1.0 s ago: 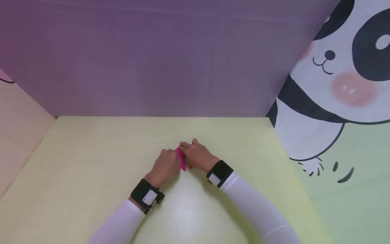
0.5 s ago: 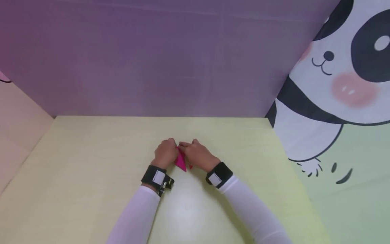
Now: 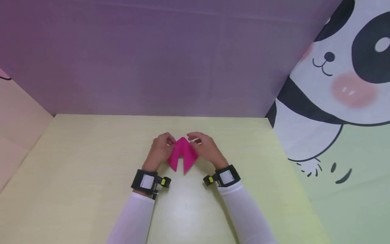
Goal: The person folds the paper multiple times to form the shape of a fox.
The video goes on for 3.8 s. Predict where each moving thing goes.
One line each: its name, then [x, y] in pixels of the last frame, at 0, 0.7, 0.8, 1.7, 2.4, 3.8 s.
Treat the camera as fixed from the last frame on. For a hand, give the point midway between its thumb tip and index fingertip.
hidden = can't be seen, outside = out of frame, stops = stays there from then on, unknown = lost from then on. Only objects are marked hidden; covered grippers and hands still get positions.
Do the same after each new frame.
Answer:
pink folded paper: [183, 152] [182, 151] [181, 152] [177, 154] [165, 148] [182, 165]
left hand: [176, 144] [184, 139] [184, 139] [181, 140] [165, 132] [189, 149]
right hand: [189, 140] [187, 140] [186, 141] [185, 144] [189, 152] [188, 149]

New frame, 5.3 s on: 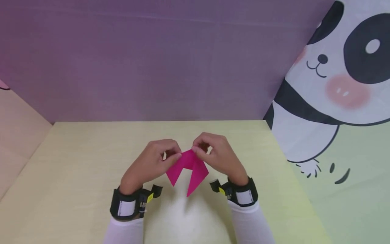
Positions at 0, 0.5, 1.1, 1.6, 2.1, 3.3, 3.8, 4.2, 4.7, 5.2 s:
pink folded paper: [188, 167] [194, 164] [190, 164] [183, 154] [184, 137] [181, 149] [180, 152] stops
left hand: [183, 158] [175, 161] [171, 153] [178, 153] [177, 139] [175, 152] [174, 157] [174, 159] [178, 161] [178, 161]
right hand: [193, 149] [199, 147] [194, 149] [189, 151] [193, 137] [189, 150] [188, 157] [187, 160] stops

